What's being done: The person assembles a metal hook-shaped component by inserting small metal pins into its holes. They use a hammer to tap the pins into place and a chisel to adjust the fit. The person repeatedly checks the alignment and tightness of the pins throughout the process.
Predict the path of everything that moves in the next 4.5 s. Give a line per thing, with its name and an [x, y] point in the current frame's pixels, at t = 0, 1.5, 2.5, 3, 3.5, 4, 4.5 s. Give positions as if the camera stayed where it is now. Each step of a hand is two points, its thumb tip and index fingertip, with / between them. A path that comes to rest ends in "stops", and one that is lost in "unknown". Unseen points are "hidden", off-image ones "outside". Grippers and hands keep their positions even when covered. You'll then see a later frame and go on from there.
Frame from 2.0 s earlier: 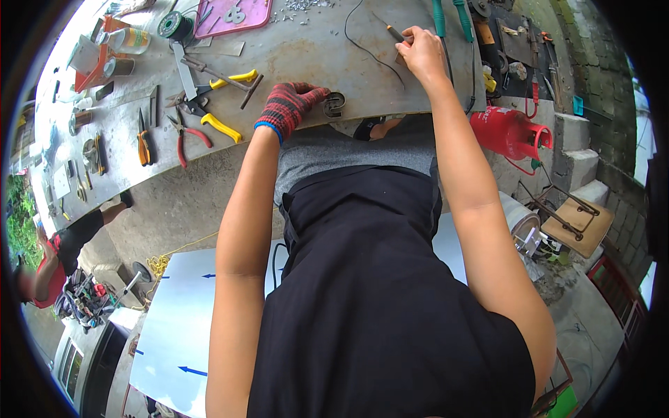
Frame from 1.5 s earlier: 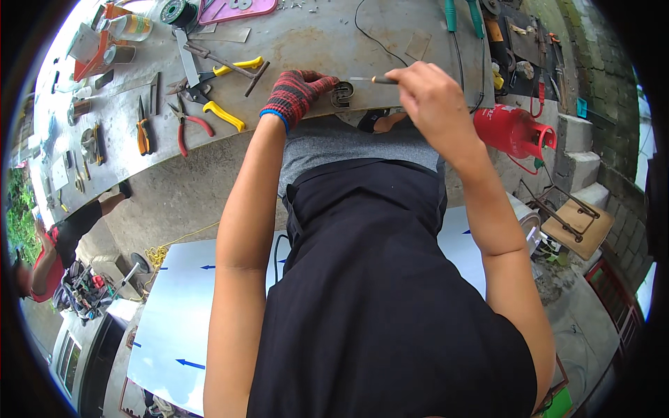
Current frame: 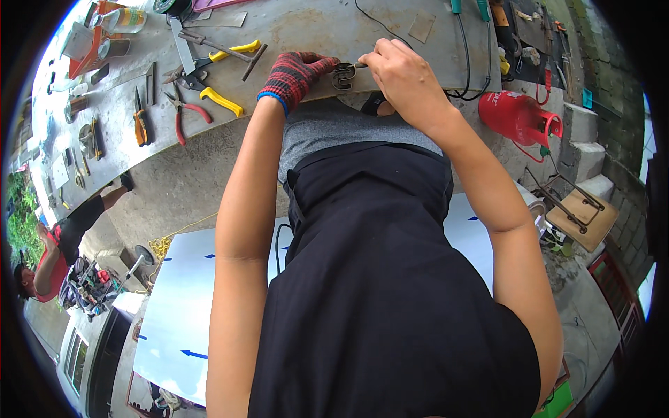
S-shaped metal component: [344, 75] [343, 77] [343, 77] [341, 77] [343, 82] [331, 85] [317, 95]
small brush with orange and black handle: [360, 65] [359, 66] [359, 64] [380, 27] outside outside outside
hammer-like iron tool with bent tip: hidden hidden hidden hidden hidden [569, 33] [549, 28]
left hand: [336, 63]/[327, 67] [336, 63]/[328, 67] [337, 62]/[329, 67] [334, 64]/[325, 67] [332, 70]/[325, 73] [315, 75]/[311, 77] [301, 87]/[297, 86]
right hand: [383, 71]/[372, 64] [379, 69]/[368, 62] [383, 70]/[367, 61] [404, 33]/[397, 27] outside outside [538, 32]/[541, 33]

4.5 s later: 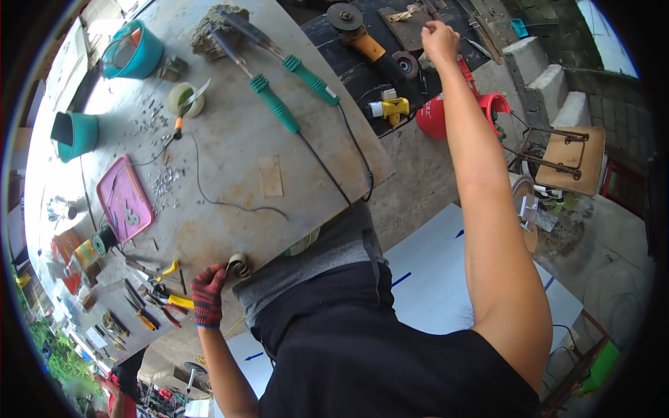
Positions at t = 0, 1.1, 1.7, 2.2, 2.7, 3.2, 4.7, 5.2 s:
S-shaped metal component: [239, 266] [239, 273] [245, 250] [245, 244] stops
hammer-like iron tool with bent tip: [432, 14] [449, 1] [304, 222] [285, 261] [279, 261] stops
left hand: [223, 272]/[223, 265] [226, 283]/[230, 275] [229, 252]/[230, 246] [230, 243]/[231, 238] stops
right hand: [423, 28]/[428, 23] [448, 12]/[455, 7] [346, 235]/[326, 217] [327, 269]/[302, 255] [320, 260]/[293, 247] [319, 257]/[292, 245] [314, 251]/[288, 241] [316, 249]/[288, 240]

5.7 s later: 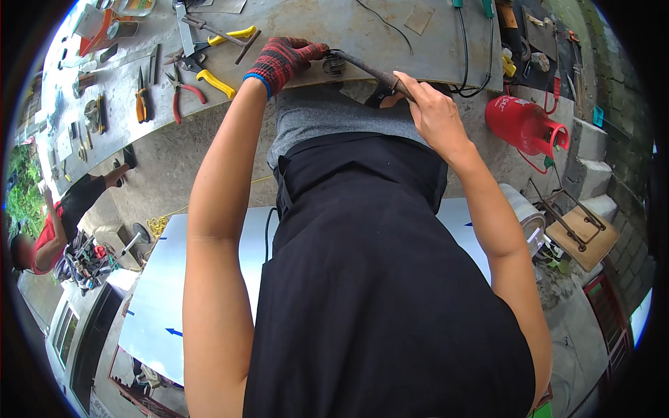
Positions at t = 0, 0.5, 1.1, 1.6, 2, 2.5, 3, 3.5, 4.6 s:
hammer-like iron tool with bent tip: [380, 76] [388, 76] [385, 75] [382, 75] [424, 59] [451, 61] [450, 62] [446, 67] [449, 76]
left hand: [325, 48]/[317, 51] [327, 48]/[318, 52] [328, 51]/[319, 53] [325, 50]/[317, 53] [325, 52]/[317, 55] [319, 54]/[314, 58] [324, 51]/[317, 55] [327, 50]/[318, 52] [313, 60]/[308, 40]
right hand: [412, 103]/[401, 71] [417, 106]/[405, 73] [414, 104]/[401, 71] [415, 103]/[400, 70] [441, 100]/[439, 67] [451, 100]/[456, 78] [450, 103]/[454, 79] [447, 110]/[453, 85] [448, 119]/[455, 94]

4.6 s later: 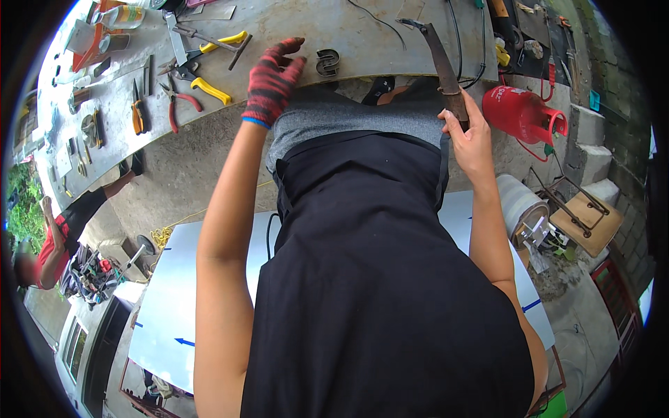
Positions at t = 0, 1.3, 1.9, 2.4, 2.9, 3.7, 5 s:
hammer-like iron tool with bent tip: [444, 69] [557, 21] [551, 17] stops
left hand: [306, 61]/[300, 42] [265, 84]/[254, 70] [259, 90]/[248, 75] [260, 91]/[250, 75] [259, 94]/[249, 76] [261, 91]/[250, 75] [342, 82]/[326, 46]
right hand: [446, 112]/[451, 86] [547, 38]/[553, 36] [541, 37]/[547, 35] [539, 38]/[547, 38] unknown

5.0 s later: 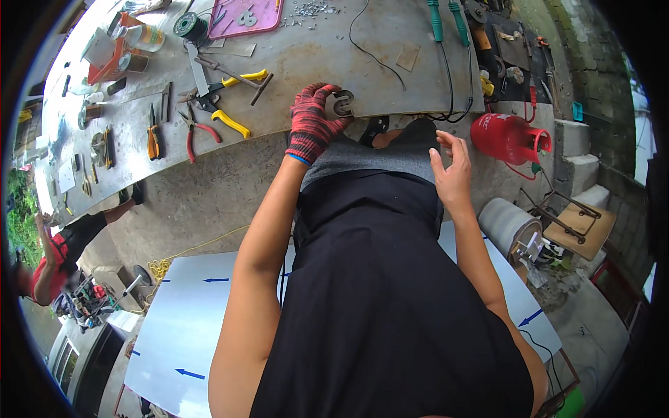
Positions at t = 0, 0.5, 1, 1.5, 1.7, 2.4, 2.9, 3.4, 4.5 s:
S-shaped metal component: [341, 104] [401, 163] [408, 198] [402, 195] [406, 188] [394, 174] [396, 176] [392, 172] [342, 132]
left hand: [349, 122]/[335, 88] [405, 181]/[409, 134] [407, 215]/[416, 166] [403, 215]/[410, 167] [404, 212]/[410, 164] [397, 198]/[398, 143] [399, 201]/[401, 144] [396, 200]/[395, 141] [356, 151]/[333, 117]
right hand: [435, 150]/[440, 132] [441, 145]/[437, 135] [414, 177]/[412, 170] [409, 174]/[407, 166] [422, 165]/[419, 150] [418, 183]/[423, 162] [418, 185]/[422, 162] [418, 184]/[419, 159] [369, 144]/[370, 124]

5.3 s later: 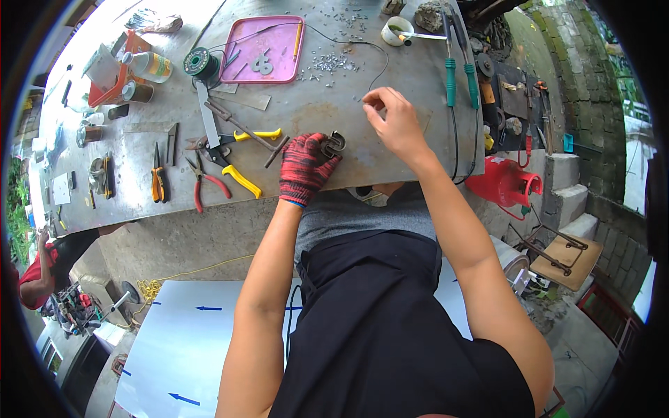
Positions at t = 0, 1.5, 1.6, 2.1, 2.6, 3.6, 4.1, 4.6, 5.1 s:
S-shaped metal component: [333, 145] [336, 147] [336, 148] [337, 146] [337, 146] [337, 145] [337, 145] [334, 147] [375, 206]
small metal pin: hidden hidden hidden [344, 58] [340, 68] [337, 60] [344, 55] [369, 129] [388, 201]
left hand: [336, 160]/[323, 137] [338, 163]/[325, 140] [338, 163]/[325, 140] [338, 163]/[326, 140] [338, 162]/[326, 139] [338, 162]/[326, 139] [339, 162]/[326, 139] [337, 163]/[325, 138] [380, 223]/[363, 195]
right hand: [368, 109]/[368, 102] [351, 60]/[352, 56] [350, 61]/[351, 57] [345, 60]/[347, 55] [345, 70]/[343, 64] [343, 61]/[342, 57] [345, 58]/[350, 54] [375, 129]/[375, 125] [397, 207]/[398, 200]

